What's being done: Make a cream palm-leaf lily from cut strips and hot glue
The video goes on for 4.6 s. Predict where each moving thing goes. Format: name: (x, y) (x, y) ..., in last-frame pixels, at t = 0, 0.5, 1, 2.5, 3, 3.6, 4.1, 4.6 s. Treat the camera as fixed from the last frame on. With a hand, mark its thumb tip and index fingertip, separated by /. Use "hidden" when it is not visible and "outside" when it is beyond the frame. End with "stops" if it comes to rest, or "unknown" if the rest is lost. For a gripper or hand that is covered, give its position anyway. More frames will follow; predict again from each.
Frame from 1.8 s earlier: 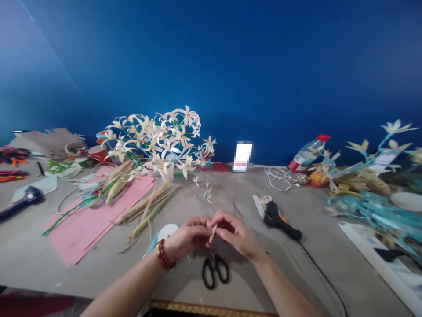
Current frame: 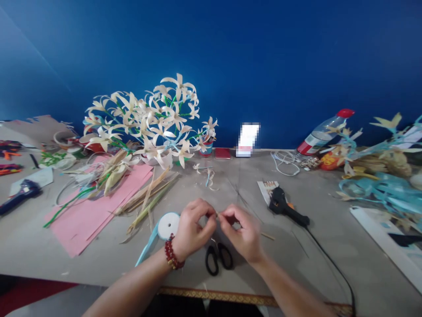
right hand: (222, 214)/(224, 223) (223, 214)/(223, 218) (225, 212)/(224, 217) (221, 215)/(219, 215) (220, 215)/(219, 219) (226, 211)/(223, 212) (222, 222)/(218, 223) (221, 219)/(219, 216)

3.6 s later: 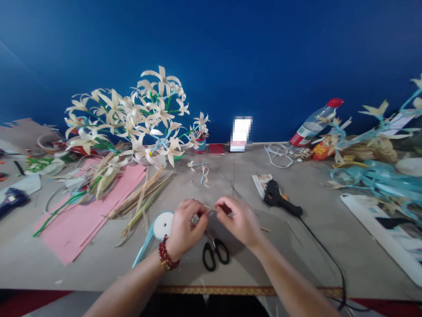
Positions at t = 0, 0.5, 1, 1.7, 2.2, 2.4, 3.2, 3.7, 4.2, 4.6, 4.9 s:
short cream palm-leaf petal: (212, 209) (209, 217) (212, 216) (209, 211) (208, 209) (207, 207) (211, 210) (211, 208) (214, 210) (213, 210) (210, 210)
left hand: (203, 214)/(205, 220) (206, 216)/(204, 225) (207, 214)/(207, 219) (204, 215)/(208, 216) (201, 213)/(204, 216) (197, 209)/(201, 212) (206, 214)/(208, 215) (205, 213)/(206, 215) (202, 213)/(205, 219) stops
right hand: (221, 207)/(218, 209) (217, 218)/(213, 220) (215, 216)/(213, 213) (214, 214)/(212, 215) (215, 213)/(215, 217) (218, 211)/(218, 215) (216, 213)/(216, 217) (217, 212)/(216, 215) (224, 205)/(222, 208) (221, 207)/(219, 211) (215, 213)/(214, 212)

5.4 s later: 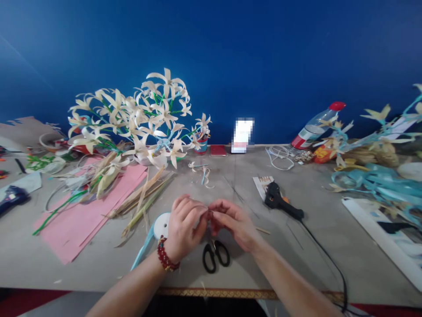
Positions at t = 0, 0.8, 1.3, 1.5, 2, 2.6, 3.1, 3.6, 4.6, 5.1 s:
short cream palm-leaf petal: (209, 211) (212, 214) (213, 211) (215, 214) (213, 219) (213, 220) (214, 218) (213, 221) stops
left hand: (203, 215)/(209, 214) (205, 213)/(206, 217) (202, 210)/(204, 215) (206, 211)/(210, 212) (210, 218)/(208, 221) (208, 218)/(210, 221) (208, 218)/(211, 219) (209, 220)/(208, 225) (215, 224)/(211, 229) (210, 222)/(207, 225)
right hand: (215, 211)/(213, 211) (219, 213)/(216, 210) (224, 209)/(224, 208) (222, 210)/(221, 209) (215, 216)/(219, 219) (218, 215)/(222, 218) (218, 213)/(221, 218) (215, 220)/(217, 223) (217, 227)/(219, 229) (220, 221)/(219, 220)

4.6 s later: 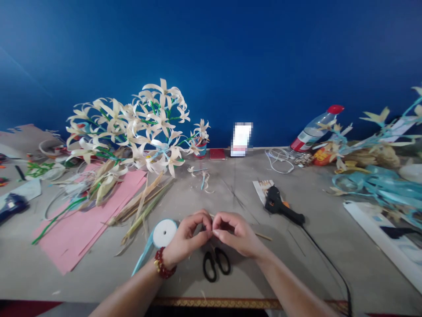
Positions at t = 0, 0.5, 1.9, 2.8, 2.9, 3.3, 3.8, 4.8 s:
short cream palm-leaf petal: (213, 232) (212, 230) (219, 220) hidden hidden hidden hidden hidden
left hand: (214, 232)/(211, 237) (209, 231)/(206, 234) (217, 219)/(213, 221) (206, 184)/(207, 189) (205, 189)/(205, 195) unknown
right hand: (216, 235)/(218, 237) (220, 229)/(218, 228) (229, 212)/(225, 213) (237, 195)/(232, 198) (236, 195)/(230, 200) (198, 234)/(191, 230) (213, 229)/(186, 260) (217, 250)/(216, 248)

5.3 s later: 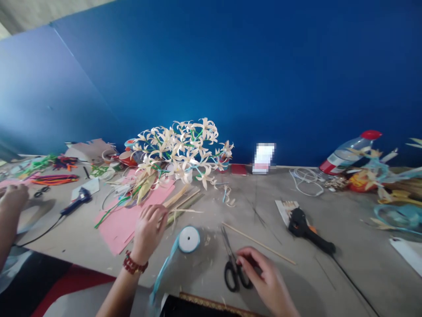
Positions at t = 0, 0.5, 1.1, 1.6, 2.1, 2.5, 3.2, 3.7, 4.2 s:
long cream palm-leaf strip: (183, 210) (253, 242) (245, 232) (230, 233) (231, 236) (233, 232) (253, 235) (250, 230) (256, 232)
left hand: (167, 215)/(170, 215) (229, 249)/(229, 246) (233, 252)/(229, 253) (230, 247)/(225, 251) (231, 249)/(228, 252) (226, 250)/(227, 255) (209, 232)/(212, 235) (227, 244)/(225, 251) (231, 247)/(228, 252)
right hand: (239, 258)/(236, 258) (240, 242)/(242, 251) (235, 245)/(237, 253) (232, 247)/(236, 254) (234, 247)/(236, 255) (233, 251)/(236, 256) (250, 244)/(254, 250) (251, 243)/(250, 240) (260, 244)/(259, 247)

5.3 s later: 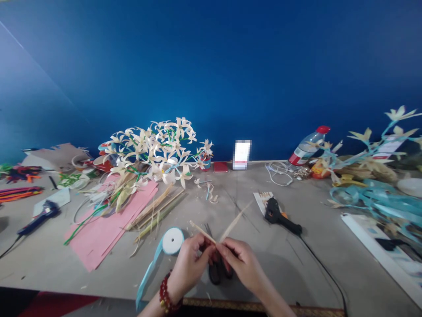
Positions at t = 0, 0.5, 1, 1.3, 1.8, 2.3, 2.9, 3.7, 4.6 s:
long cream palm-leaf strip: (232, 225) (232, 235) (220, 240) (224, 233) (221, 243) (223, 240) (220, 246) (223, 243) (234, 247)
thin wooden skewer: (223, 248) (228, 250) (230, 254) (225, 251) (232, 256) (225, 252) (233, 263) (222, 256) (284, 254)
left hand: (214, 245)/(215, 255) (216, 244)/(214, 255) (212, 246)/(211, 256) (215, 244)/(212, 254) (214, 247)/(214, 256) (214, 248)/(214, 253) (212, 251)/(213, 257) (212, 249)/(209, 254) (199, 247)/(198, 253)
right hand: (217, 244)/(220, 261) (228, 244)/(224, 262) (226, 244)/(228, 268) (220, 248)/(219, 260) (226, 249)/(229, 269) (217, 255)/(214, 254) (225, 254)/(229, 280) (213, 252)/(214, 264) (286, 242)/(296, 275)

